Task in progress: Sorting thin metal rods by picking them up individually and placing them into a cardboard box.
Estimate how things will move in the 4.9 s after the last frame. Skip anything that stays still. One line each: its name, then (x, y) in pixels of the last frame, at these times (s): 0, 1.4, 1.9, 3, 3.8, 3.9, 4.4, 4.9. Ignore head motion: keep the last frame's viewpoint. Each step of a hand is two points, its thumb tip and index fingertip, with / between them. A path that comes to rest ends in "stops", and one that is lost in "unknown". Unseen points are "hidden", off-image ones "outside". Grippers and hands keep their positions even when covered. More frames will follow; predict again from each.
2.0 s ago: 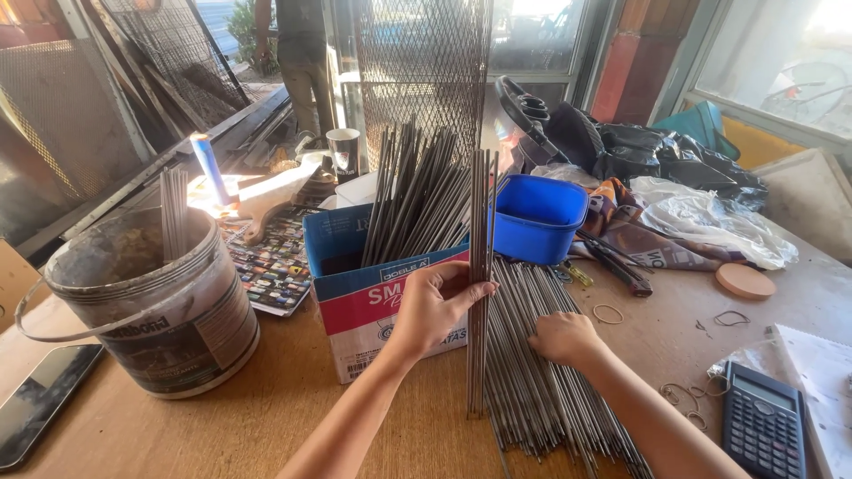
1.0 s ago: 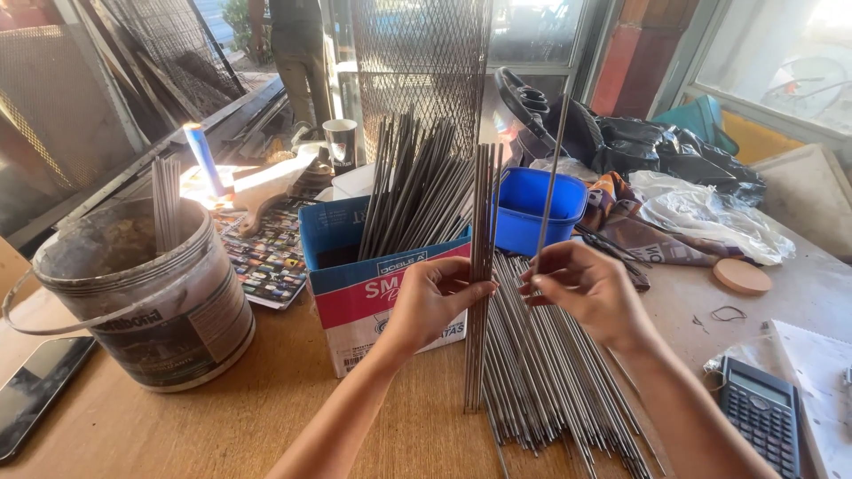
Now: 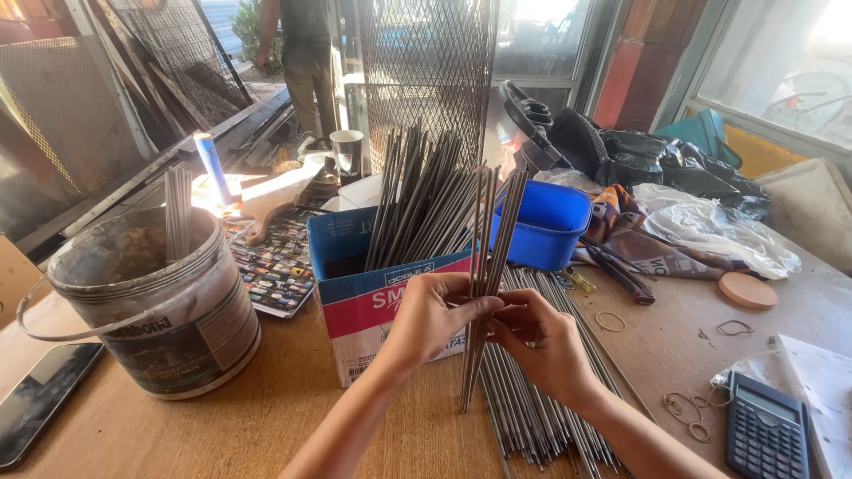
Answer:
thin metal rod: hidden hidden hidden hidden (587, 324) (582, 302) (500, 279) (494, 278)
left hand: (501, 305)/(505, 292) (506, 304)/(518, 314) (502, 301)/(521, 307) (500, 290)/(511, 293) (494, 286)/(508, 284) (498, 286)/(510, 285) (498, 285)/(503, 284) (502, 288)/(500, 287)
right hand: (491, 331)/(493, 307) (472, 249)/(450, 249) (473, 244)/(457, 258) (537, 347)/(570, 348) (578, 320)/(567, 312) (579, 302)/(568, 284) (495, 301)/(492, 284) (499, 300)/(501, 291)

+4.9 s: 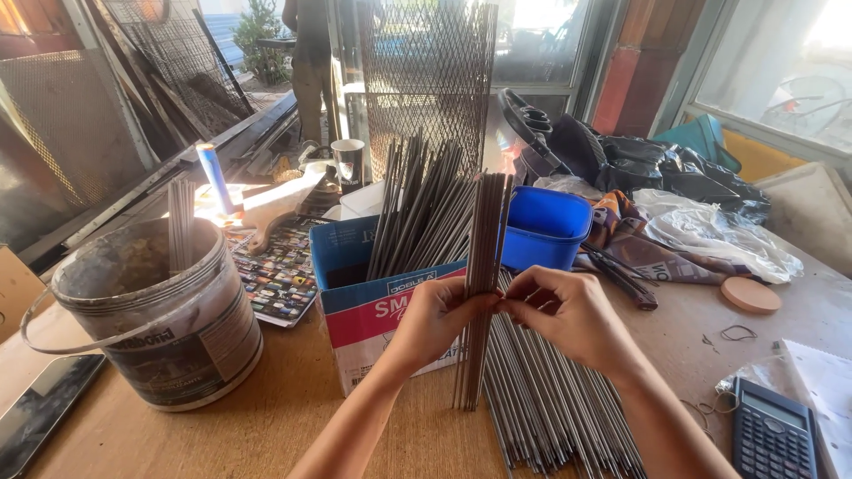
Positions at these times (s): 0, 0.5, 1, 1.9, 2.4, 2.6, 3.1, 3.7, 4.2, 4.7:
thin metal rod: hidden hidden hidden hidden (583, 320) (579, 259) (510, 282) (499, 283) stops
right hand: (501, 308)/(503, 299) (516, 345)/(558, 351) (523, 344)/(558, 348) (522, 353)/(544, 360) (573, 311)/(574, 308) (585, 267)/(576, 257) (492, 321)/(490, 301) (495, 326)/(496, 295) (495, 326)/(497, 293) (494, 327)/(494, 301)

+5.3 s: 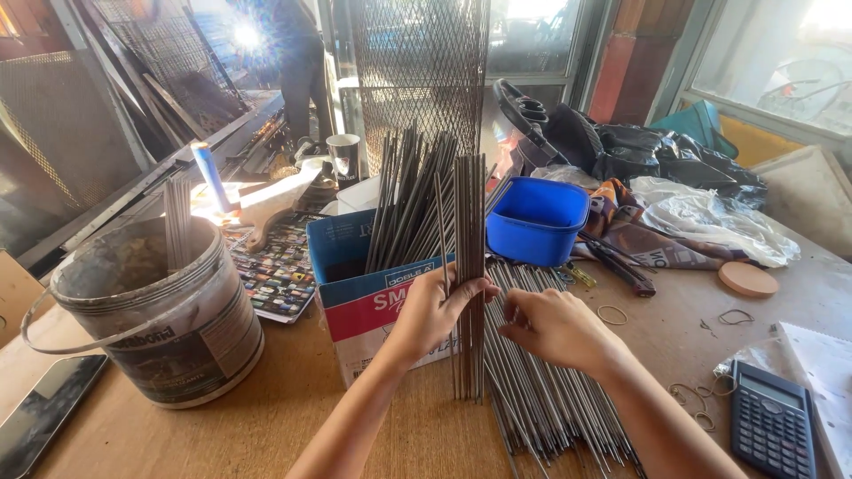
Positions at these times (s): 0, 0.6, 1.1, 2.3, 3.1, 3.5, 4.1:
bundle of thin metal rods: (470, 279) (470, 281) (471, 281) (492, 279) stops
left hand: (491, 278)/(497, 285) (488, 277)/(494, 289) (487, 277)/(492, 289) (516, 308)/(498, 322) (520, 324)/(521, 338) (514, 327)/(522, 332) (514, 331)/(515, 331)
right hand: (502, 327)/(508, 321) (541, 321)/(551, 323) (538, 327)/(555, 335) (497, 294)/(501, 269) (487, 291)/(470, 288) (477, 297)/(466, 291) (479, 293)/(469, 293)

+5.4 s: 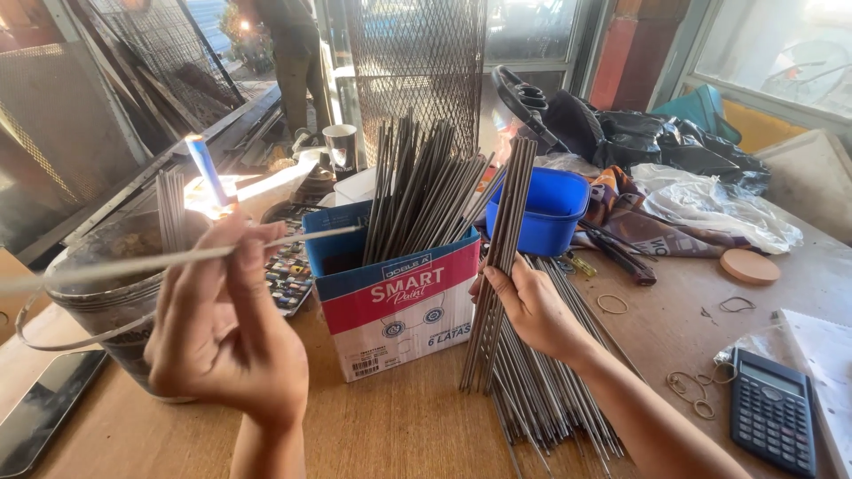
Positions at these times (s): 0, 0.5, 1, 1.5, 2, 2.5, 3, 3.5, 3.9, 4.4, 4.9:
thin metal rod: (233, 249) (373, 229) hidden hidden hidden hidden hidden hidden hidden hidden hidden
thin metal rod: hidden hidden hidden hidden (386, 235) (299, 196) (375, 224) hidden hidden hidden hidden
thin metal rod: hidden hidden hidden hidden hidden hidden hidden hidden (460, 272) (265, 260) (362, 217)
left hand: (246, 241)/(239, 236) (376, 238)/(372, 234) (429, 255)/(422, 233) (478, 284)/(484, 267) (381, 245)/(375, 228) (312, 210)/(307, 204) (374, 234)/(373, 209) (484, 278)/(487, 256) (465, 266)/(471, 252) (258, 257)/(241, 244) (362, 222)/(359, 217)
right hand: (488, 274)/(483, 284) (492, 273)/(480, 278) (480, 274)/(472, 279) (474, 282)/(480, 291) (478, 287)/(473, 295) (478, 286)/(471, 293) (474, 281)/(474, 295) (471, 286)/(474, 296) (470, 285)/(470, 288) (480, 279)/(478, 291) (481, 279)/(475, 287)

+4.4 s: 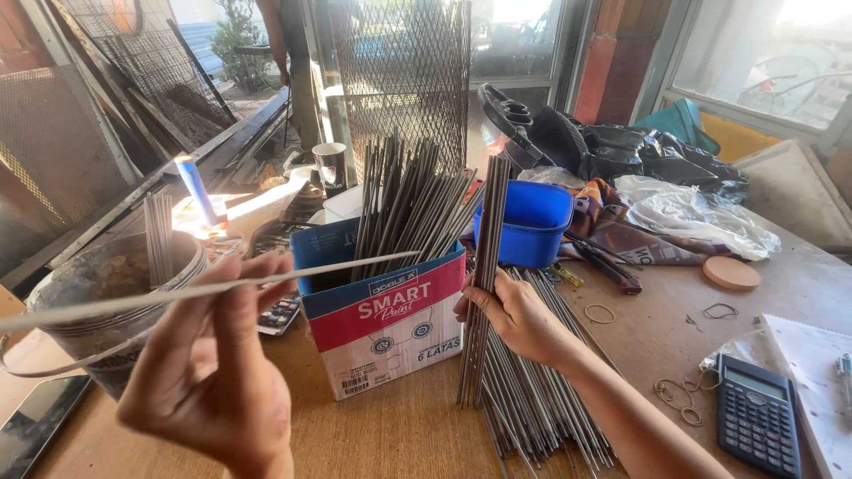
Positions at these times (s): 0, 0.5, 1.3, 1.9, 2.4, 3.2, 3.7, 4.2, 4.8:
thin metal rod: (253, 281) (350, 235) hidden hidden hidden hidden hidden hidden hidden
thin metal rod: hidden hidden hidden hidden (397, 253) (347, 224) hidden hidden hidden
thin metal rod: hidden hidden hidden hidden hidden hidden hidden (465, 279) (205, 274)
left hand: (246, 278)/(230, 266) (350, 240)/(347, 236) (446, 286)/(451, 269) (464, 291)/(471, 270) (394, 258)/(392, 241) (346, 234)/(344, 227) (442, 278)/(440, 256) (467, 285)/(467, 270) (196, 277)/(177, 270)

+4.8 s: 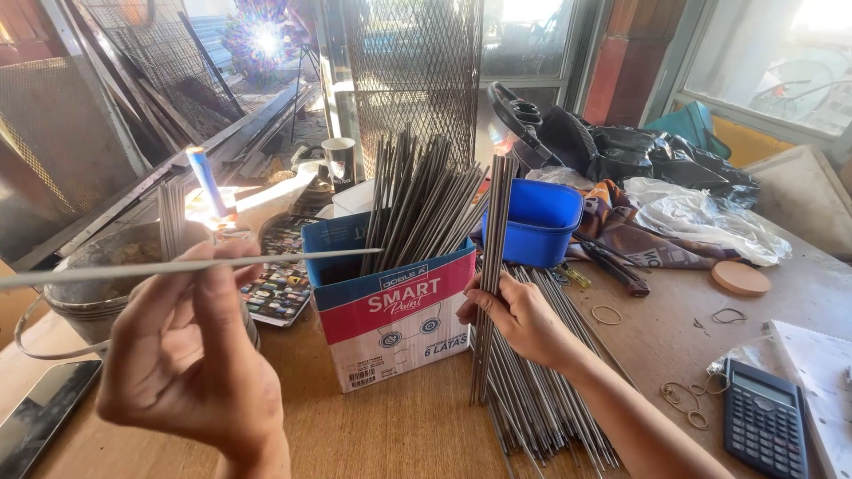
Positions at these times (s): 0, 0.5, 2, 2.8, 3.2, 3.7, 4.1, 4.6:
thin metal rod: (226, 262) (376, 231) hidden hidden hidden hidden hidden hidden
thin metal rod: hidden hidden hidden hidden hidden (372, 237) (286, 207) (375, 212)
left hand: (218, 264)/(200, 257) (373, 235)/(371, 234) (205, 269)/(193, 261) (409, 247)/(410, 236) (487, 292)/(489, 271) (364, 235)/(364, 216) (298, 220)/(295, 209) (371, 235)/(368, 213)
right hand: (471, 298)/(465, 297) (473, 294)/(465, 294) (469, 305)/(459, 315) (466, 302)/(460, 311) (469, 306)/(469, 318) (471, 300)/(464, 309) (470, 303)/(461, 312) (469, 299)/(459, 299)

